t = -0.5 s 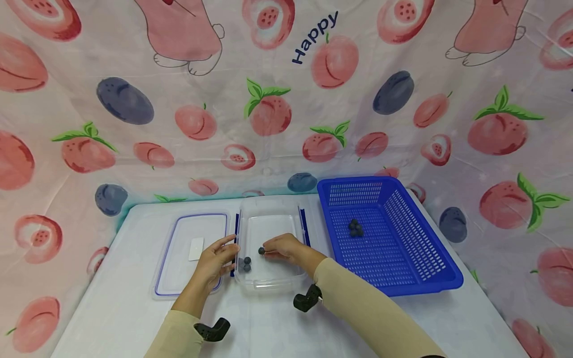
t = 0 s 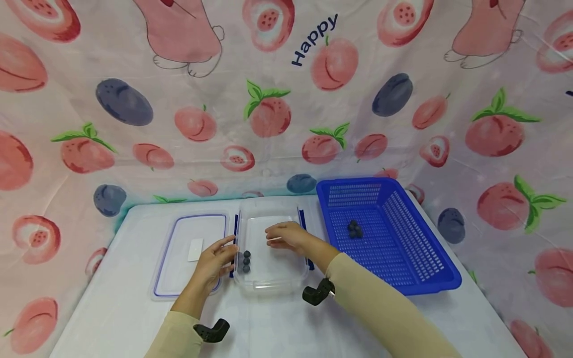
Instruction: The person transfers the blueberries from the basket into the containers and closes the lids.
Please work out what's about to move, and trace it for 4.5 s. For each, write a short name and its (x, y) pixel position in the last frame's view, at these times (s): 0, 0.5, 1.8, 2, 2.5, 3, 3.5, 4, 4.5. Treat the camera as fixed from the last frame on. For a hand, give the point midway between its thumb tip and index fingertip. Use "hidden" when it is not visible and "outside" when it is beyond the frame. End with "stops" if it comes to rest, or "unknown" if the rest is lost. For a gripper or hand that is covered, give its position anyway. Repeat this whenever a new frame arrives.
blueberry: (359, 234) hidden (360, 234) (360, 234) (359, 234) (359, 234) (362, 231) (360, 226) (353, 221)
right hand: (269, 233) (313, 205) (364, 231) (364, 233) (362, 235) (362, 234) (364, 230) (362, 223) (354, 218)

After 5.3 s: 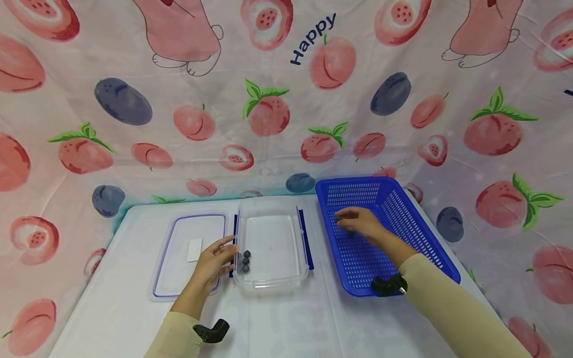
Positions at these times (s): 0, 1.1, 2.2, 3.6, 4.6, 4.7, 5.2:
blueberry: (338, 219) (311, 225) (289, 234) (271, 235) (266, 240) (266, 240) (267, 244)
right hand: (338, 219) (313, 226) (289, 232) (272, 235) (267, 241) stops

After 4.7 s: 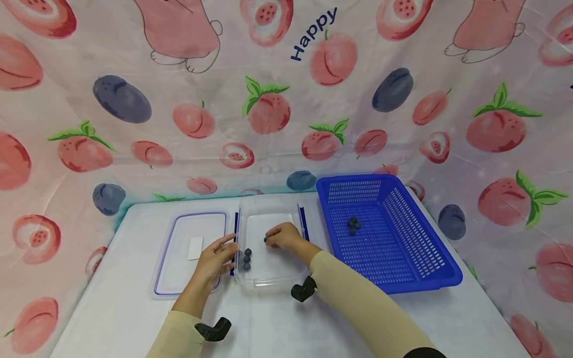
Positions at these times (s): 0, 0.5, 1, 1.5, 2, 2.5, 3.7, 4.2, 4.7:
blueberry: (266, 239) (267, 243) (266, 244) (258, 230) stops
right hand: (268, 240) (268, 243) (268, 244) (267, 243) (275, 212) (332, 187) (360, 220) stops

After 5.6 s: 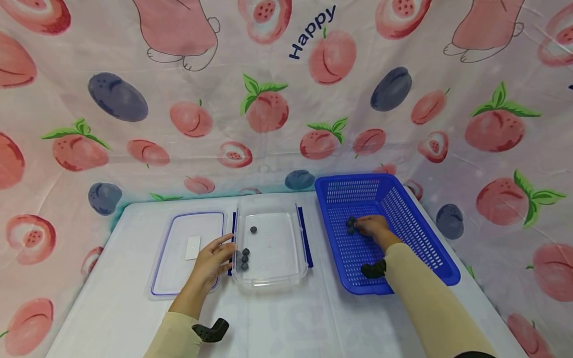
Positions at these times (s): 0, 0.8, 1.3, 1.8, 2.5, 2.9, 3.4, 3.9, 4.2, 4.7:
blueberry: (355, 225) (356, 219) (352, 216) (344, 216) (334, 216) (326, 217) (315, 220) (304, 229) (297, 232) (285, 235)
right hand: (357, 224) (358, 217) (352, 213) (344, 213) (334, 213) (326, 215) (316, 219) (305, 228) (298, 230) (286, 234)

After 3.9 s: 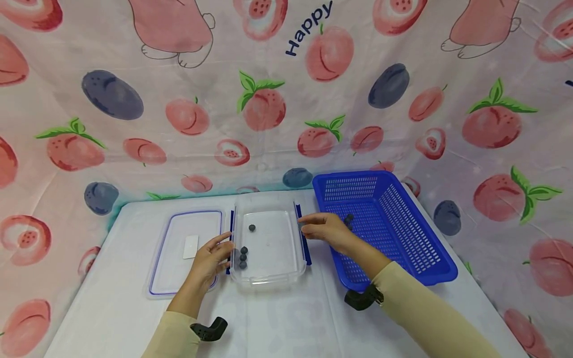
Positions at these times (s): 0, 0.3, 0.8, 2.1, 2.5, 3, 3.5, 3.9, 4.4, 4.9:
blueberry: (301, 226) (294, 230) (282, 233) (267, 235) (263, 235) (259, 239) (258, 241) (248, 253) stops
right hand: (302, 225) (295, 228) (283, 231) (267, 235) (264, 236) (260, 240) (260, 242) (260, 237) (302, 193) (349, 193)

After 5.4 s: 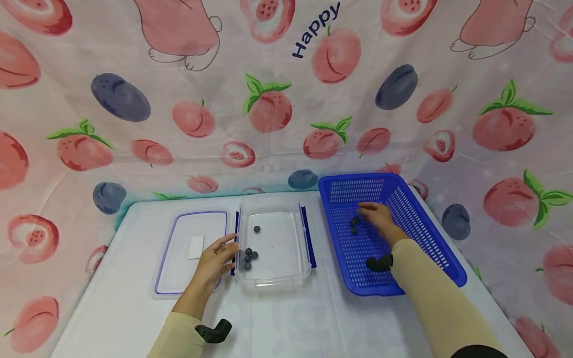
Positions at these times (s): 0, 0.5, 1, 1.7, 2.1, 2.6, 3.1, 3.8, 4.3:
blueberry: (356, 220) (356, 220) (356, 219) (356, 222) (357, 221) (359, 213) (355, 207) (338, 206) (333, 209)
right hand: (361, 207) (360, 215) (358, 217) (358, 219) (359, 217) (360, 210) (356, 203) (337, 205) (333, 208)

